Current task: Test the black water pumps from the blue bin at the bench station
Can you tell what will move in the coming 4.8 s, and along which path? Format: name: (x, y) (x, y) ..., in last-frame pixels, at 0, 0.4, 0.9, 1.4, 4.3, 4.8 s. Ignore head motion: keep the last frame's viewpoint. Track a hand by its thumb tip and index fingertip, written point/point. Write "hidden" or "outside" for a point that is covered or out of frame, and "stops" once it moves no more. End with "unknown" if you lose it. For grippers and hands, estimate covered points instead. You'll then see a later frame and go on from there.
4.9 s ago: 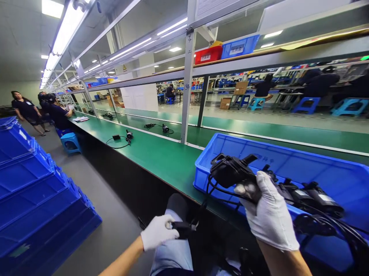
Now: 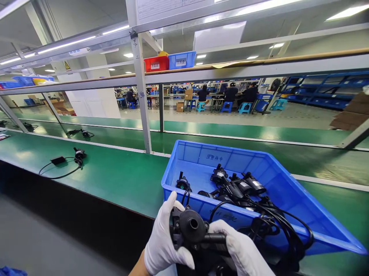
black water pump with power adapter: (189, 228) (189, 228) (190, 228) (190, 230) (186, 129) (140, 141)
black water pump with power adapter: (182, 183) (182, 183) (182, 183) (182, 183) hidden (184, 192)
left hand: outside/(173, 193) outside/(174, 194) outside/(176, 194) outside/(177, 193) (170, 149)/(169, 146) (163, 144)/(166, 145)
right hand: (219, 233)/(205, 246) (214, 238)/(204, 247) (210, 239)/(206, 249) (212, 229)/(211, 246) (196, 145)/(199, 144) (178, 177)/(182, 175)

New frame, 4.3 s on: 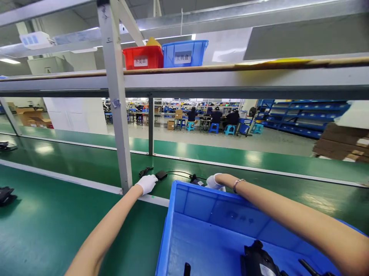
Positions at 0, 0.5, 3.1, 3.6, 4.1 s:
left hand: (159, 187)/(158, 183) (144, 204)/(151, 201) unknown
right hand: (200, 185)/(204, 184) outside/(184, 272) unknown

